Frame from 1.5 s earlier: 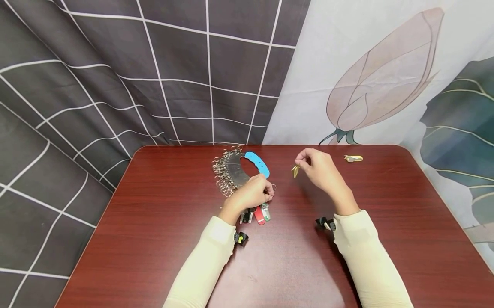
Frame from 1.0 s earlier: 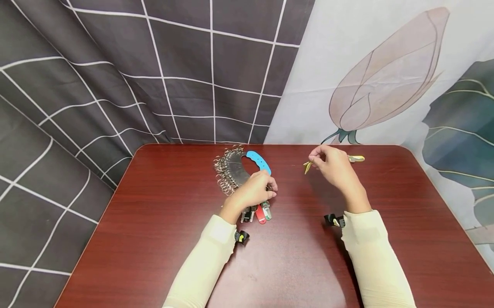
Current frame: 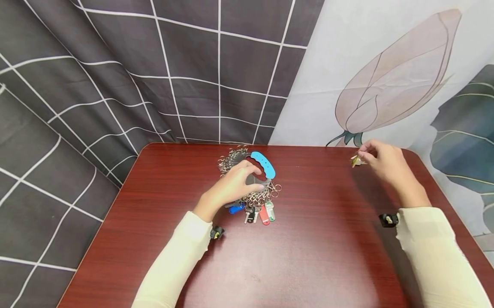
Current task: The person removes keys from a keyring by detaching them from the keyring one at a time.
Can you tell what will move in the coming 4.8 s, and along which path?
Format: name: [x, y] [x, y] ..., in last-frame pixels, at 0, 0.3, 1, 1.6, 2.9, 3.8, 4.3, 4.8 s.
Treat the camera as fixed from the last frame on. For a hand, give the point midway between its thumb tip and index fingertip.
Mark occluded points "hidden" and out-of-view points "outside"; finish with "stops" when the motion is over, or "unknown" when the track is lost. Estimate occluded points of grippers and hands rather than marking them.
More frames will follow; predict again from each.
key with yellow tag: [355, 160] [371, 163] [389, 168] [369, 170] stops
left hand: [265, 182] [256, 182] [248, 191] [254, 199] [264, 198] [266, 201] [269, 200] [272, 195]
right hand: [365, 152] [381, 155] [395, 160] [372, 166] [306, 178] [277, 202] [279, 194] [277, 191]

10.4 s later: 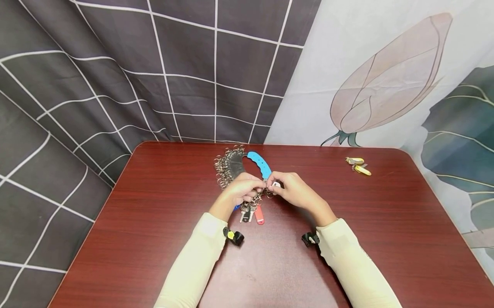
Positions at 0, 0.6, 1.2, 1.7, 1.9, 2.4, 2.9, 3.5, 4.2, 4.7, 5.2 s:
key with green tag: [276, 185] [276, 185] [278, 184] [278, 194] [279, 194] [279, 194] [279, 195] [280, 195] [282, 195] [279, 181] [293, 171]
left hand: [268, 189] [267, 189] [270, 190] [271, 191] [272, 191] [272, 191] [271, 191] [272, 190] [272, 192] [269, 199] [271, 203]
right hand: [271, 188] [272, 188] [274, 185] [273, 185] [273, 185] [274, 185] [274, 184] [274, 184] [278, 182] [286, 174] [300, 164]

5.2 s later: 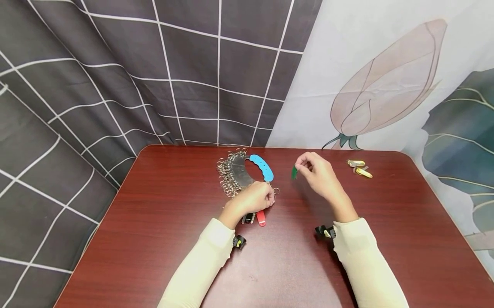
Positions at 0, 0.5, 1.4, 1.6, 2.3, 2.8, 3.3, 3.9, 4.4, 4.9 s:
key with green tag: [294, 173] [304, 169] [341, 161] [350, 163] [377, 177] [382, 180] hidden hidden [372, 183] [372, 183]
left hand: [273, 204] [273, 204] [275, 184] [270, 186] [253, 198] [249, 206] [249, 208] [251, 207] [257, 207] [258, 209]
right hand: [301, 166] [313, 161] [350, 152] [361, 155] [389, 169] [390, 175] [369, 179] [349, 176] [307, 179] [279, 192]

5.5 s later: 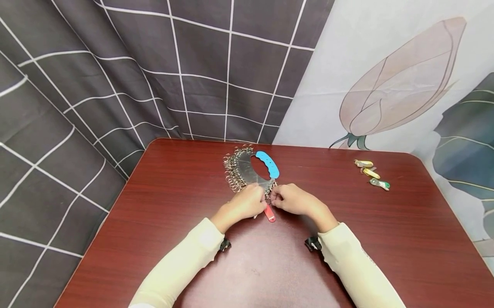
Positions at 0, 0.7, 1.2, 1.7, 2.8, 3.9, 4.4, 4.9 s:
key with red tag: [269, 214] [269, 212] [275, 210] [279, 202] [282, 192] [279, 192] hidden hidden
left hand: [264, 207] [268, 200] [273, 197] [270, 199] [274, 189] [272, 187] stops
right hand: [277, 204] [271, 202] [271, 197] [277, 194] [279, 193] [279, 190] stops

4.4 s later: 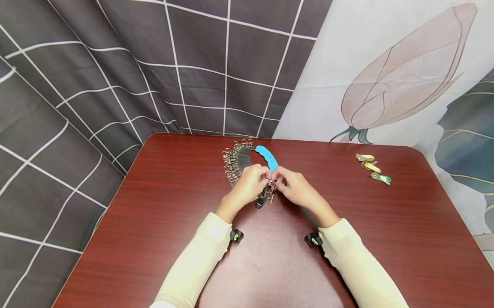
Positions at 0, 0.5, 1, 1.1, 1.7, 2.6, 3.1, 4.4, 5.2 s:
key with red tag: hidden hidden hidden hidden [270, 197] [277, 184] hidden hidden [283, 179]

